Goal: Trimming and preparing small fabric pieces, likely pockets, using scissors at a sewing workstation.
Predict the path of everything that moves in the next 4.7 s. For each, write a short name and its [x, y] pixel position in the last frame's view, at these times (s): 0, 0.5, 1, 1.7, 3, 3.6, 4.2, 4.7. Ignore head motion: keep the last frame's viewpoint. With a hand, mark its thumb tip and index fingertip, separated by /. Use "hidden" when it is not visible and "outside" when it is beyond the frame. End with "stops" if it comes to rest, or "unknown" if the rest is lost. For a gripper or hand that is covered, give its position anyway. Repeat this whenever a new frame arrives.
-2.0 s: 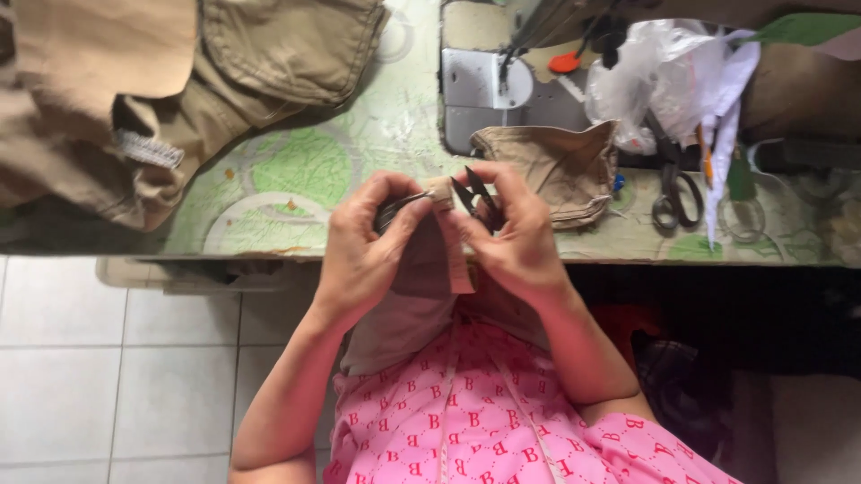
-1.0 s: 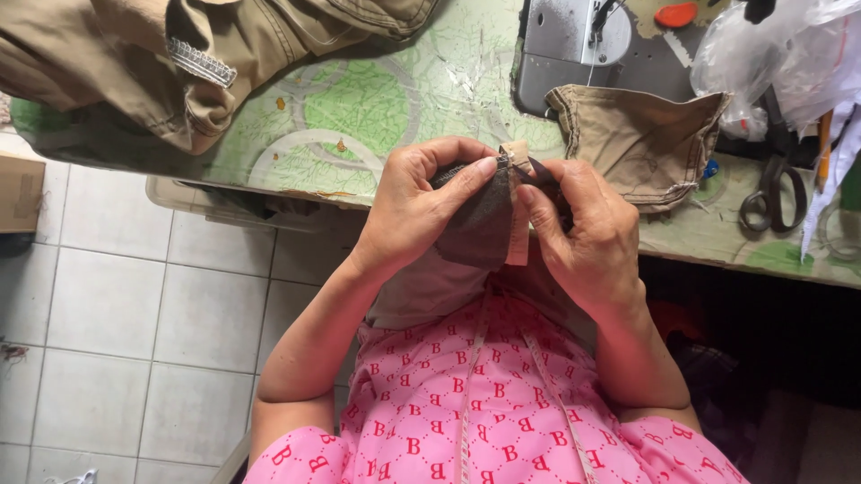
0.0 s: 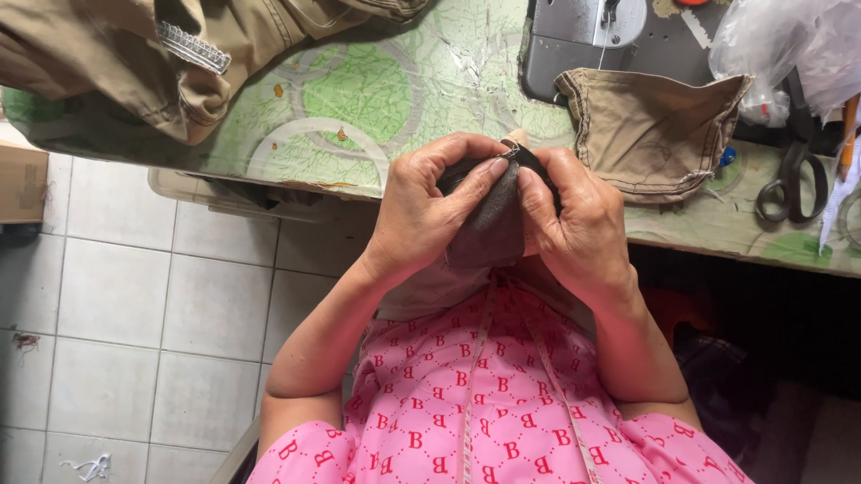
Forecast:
tan fabric piece with dark gray backing: [494, 215] [488, 208] [485, 209] [484, 215] [488, 212] [475, 202] [473, 207] [456, 218]
purple-handled thread snips: [538, 171] [536, 175] [533, 176] [544, 169] [557, 163] [669, 136] [588, 170] [517, 199]
left hand: [501, 163]/[512, 155] [487, 153]/[499, 154] [485, 153]/[501, 155] [497, 165]/[498, 155] [490, 176]/[501, 163] [474, 165]/[479, 161] [460, 169]/[466, 135] [458, 176]/[451, 146]
right hand: [525, 170]/[523, 163] [520, 181]/[527, 171] [517, 178]/[523, 168] [515, 164]/[522, 163] [515, 155]/[526, 159] [633, 108]/[638, 122] [533, 176]/[555, 144] [482, 196]/[496, 177]

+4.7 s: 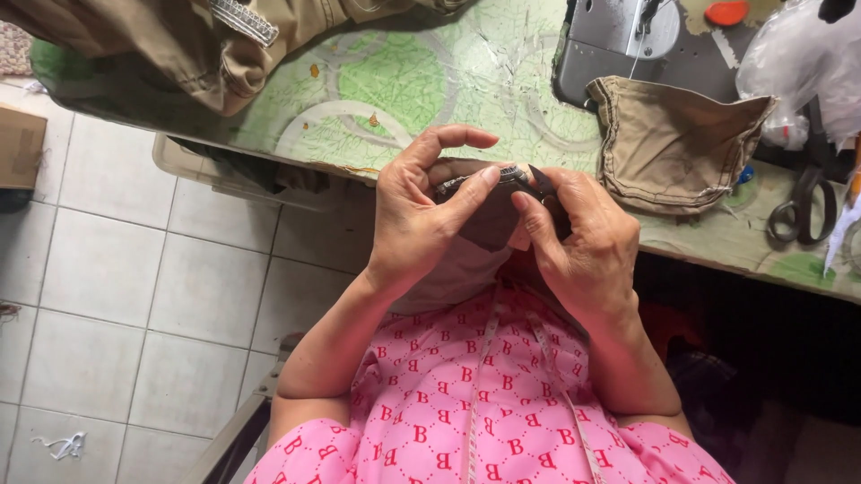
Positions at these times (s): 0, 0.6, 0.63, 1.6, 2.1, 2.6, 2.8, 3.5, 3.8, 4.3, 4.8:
tan fabric piece with dark gray backing: [490, 212] [497, 218] [498, 218] [504, 253] [510, 275] [505, 257] [503, 256] [446, 269] stops
purple-handled thread snips: [550, 199] [554, 198] [555, 198] [546, 297] [591, 189] [594, 197] [602, 247] [483, 265] [477, 266] stops
left hand: [496, 172]/[492, 141] [505, 180]/[495, 147] [507, 182]/[496, 148] [487, 222]/[513, 195] [480, 247]/[480, 213] [476, 247]/[476, 210] [470, 235]/[480, 223] [442, 269]/[442, 229] [442, 275]/[446, 226] [431, 274]/[443, 226] [434, 269]/[443, 221]
right hand: [515, 193]/[530, 176] [519, 193]/[529, 184] [519, 194]/[529, 186] [485, 290]/[546, 237] [543, 200]/[543, 194] [541, 208]/[543, 199] [532, 242]/[539, 226] [467, 272]/[471, 255] stops

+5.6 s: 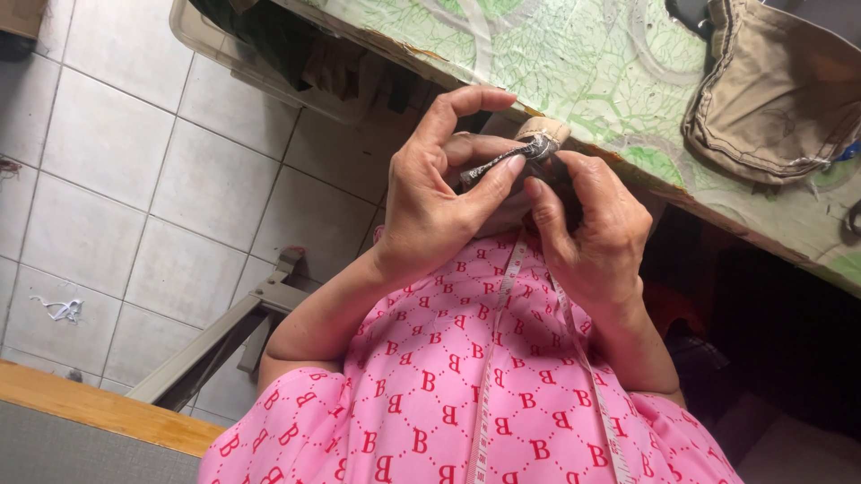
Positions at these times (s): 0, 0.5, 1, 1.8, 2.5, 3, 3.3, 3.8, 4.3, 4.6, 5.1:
tan fabric piece with dark gray backing: [525, 156] [526, 156] [528, 165] [530, 174] [508, 194] [516, 190] [526, 182] [539, 182] stops
purple-handled thread snips: [556, 177] [558, 180] [578, 172] [604, 202] [717, 163] [615, 187] [597, 185] [579, 183] [585, 186] [582, 187] [575, 186]
left hand: [520, 162]/[507, 101] [518, 168]/[519, 127] [528, 181]/[523, 119] [524, 172]/[527, 135] [518, 185]/[508, 140] [525, 170]/[509, 123] [533, 163]/[521, 113] [544, 168]/[536, 113] [544, 170]/[540, 115] [543, 171]/[545, 119] [547, 172]/[550, 128]
right hand: [539, 179]/[552, 159] [538, 184]/[551, 164] [549, 184]/[560, 180] [543, 170]/[565, 169] [647, 145]/[655, 154] [544, 190]/[567, 173] [567, 194]/[584, 170] [583, 187]/[585, 177] [585, 191]/[590, 178] [583, 191]/[585, 179] [569, 194]/[577, 175]

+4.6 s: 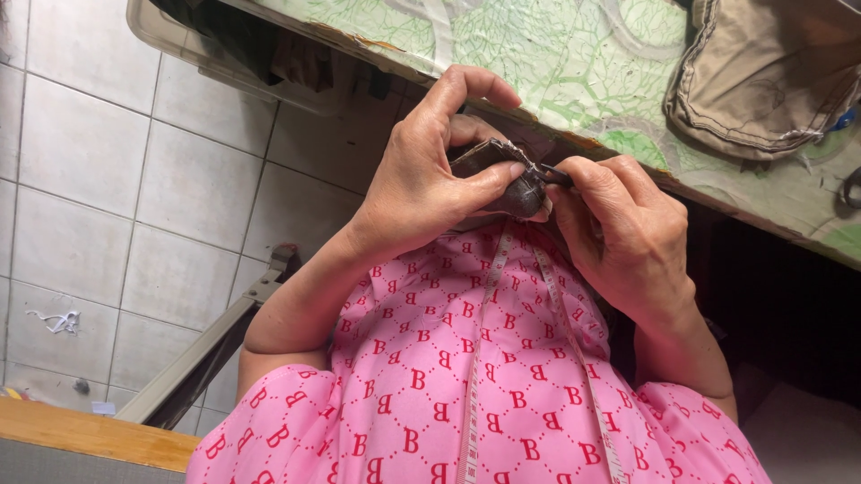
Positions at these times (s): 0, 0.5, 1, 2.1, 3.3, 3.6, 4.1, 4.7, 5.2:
tan fabric piece with dark gray backing: [513, 184] [510, 185] [515, 187] [521, 192] [528, 193] [529, 197] [525, 190] [535, 177] [559, 189]
purple-handled thread snips: [558, 177] [553, 175] [557, 177] [557, 181] [563, 178] [554, 178] [584, 209] [576, 227] [697, 174]
left hand: [513, 165]/[510, 110] [517, 167]/[516, 119] [523, 169]/[518, 121] [525, 168]/[528, 124] [525, 170]/[529, 120] [531, 177]/[536, 124] [520, 174]/[512, 122] [544, 199]/[519, 160] [501, 169]/[494, 164]
right hand: [560, 182]/[561, 169] [546, 185]/[554, 163] [553, 187]/[556, 174] [559, 187]/[561, 176] [560, 186]/[567, 171] [560, 185]/[563, 171] [542, 200]/[563, 175] [519, 209]/[548, 176] [630, 175]/[639, 162]

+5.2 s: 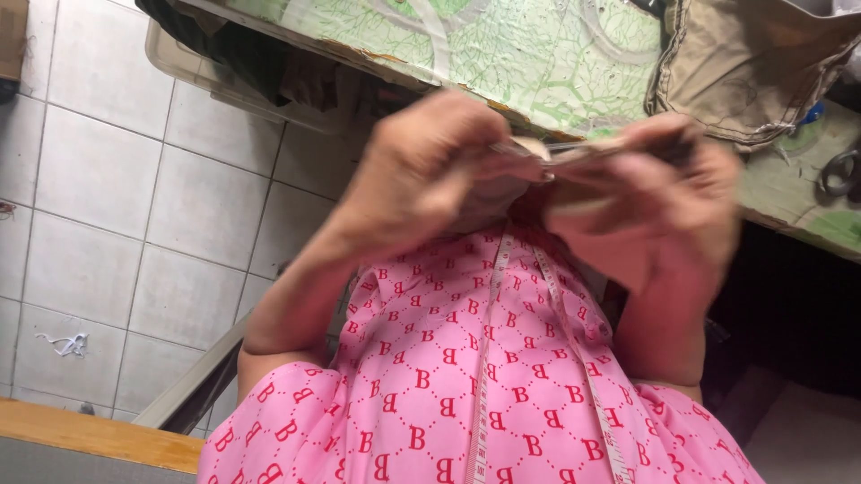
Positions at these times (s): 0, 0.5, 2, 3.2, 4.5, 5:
tan fabric piece with dark gray backing: [554, 169] [566, 134] [512, 6] [583, 36] [575, 3] outside
purple-handled thread snips: [679, 152] [737, 157] [638, 88] [697, 75] [634, 85] [629, 109]
left hand: [500, 151]/[494, 146] [475, 57]/[482, 54] outside [607, 107]/[579, 79] outside/[556, 12] [524, 74]/[536, 4]
right hand: [619, 156]/[626, 145] [664, 150]/[685, 143] [602, 72]/[633, 26] [612, 108]/[646, 93] [610, 59]/[626, 34] [627, 113]/[615, 37]

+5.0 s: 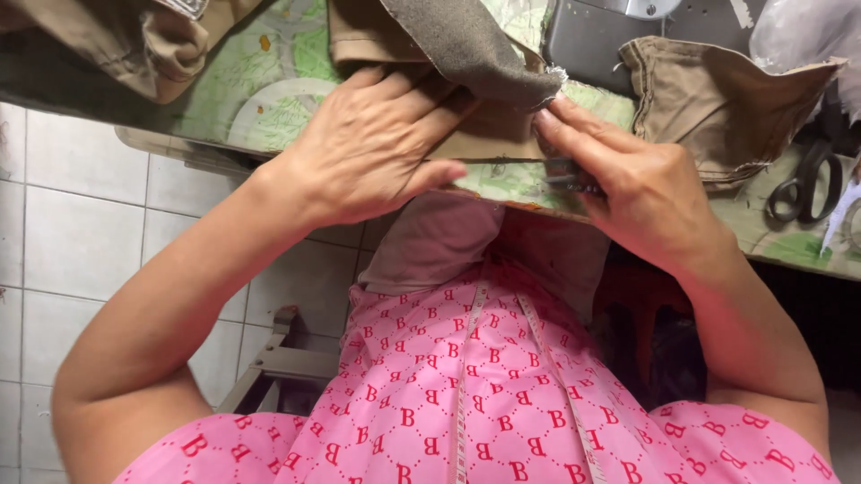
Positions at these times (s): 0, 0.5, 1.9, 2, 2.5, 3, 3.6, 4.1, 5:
tan fabric piece with dark gray backing: [471, 74] [472, 71] [579, 98] [566, 102] [546, 62] [546, 82] [537, 106] [523, 115] [578, 125]
purple-handled thread snips: [572, 180] [714, 93] [741, 24] stops
large black scissors: [810, 168] [810, 168] [810, 168] [810, 168] [810, 168] [809, 143] [640, 237] [617, 210] [611, 195]
left hand: [465, 164]/[467, 97] [472, 96]/[461, 110] [552, 121]/[554, 113] [570, 118]/[548, 121] [561, 25]/[583, 16] [607, 47]/[632, 8] [617, 90]/[658, 50] [611, 119]/[657, 76] [640, 100]/[682, 74]
right hand: [571, 179]/[546, 120] [637, 102]/[666, 60] [658, 45]/[656, 40] [653, 44]/[643, 38] [796, 168]/[815, 147] [791, 216]/[804, 215] [650, 309]/[653, 300] [641, 279]/[633, 279] [602, 265]/[618, 267]

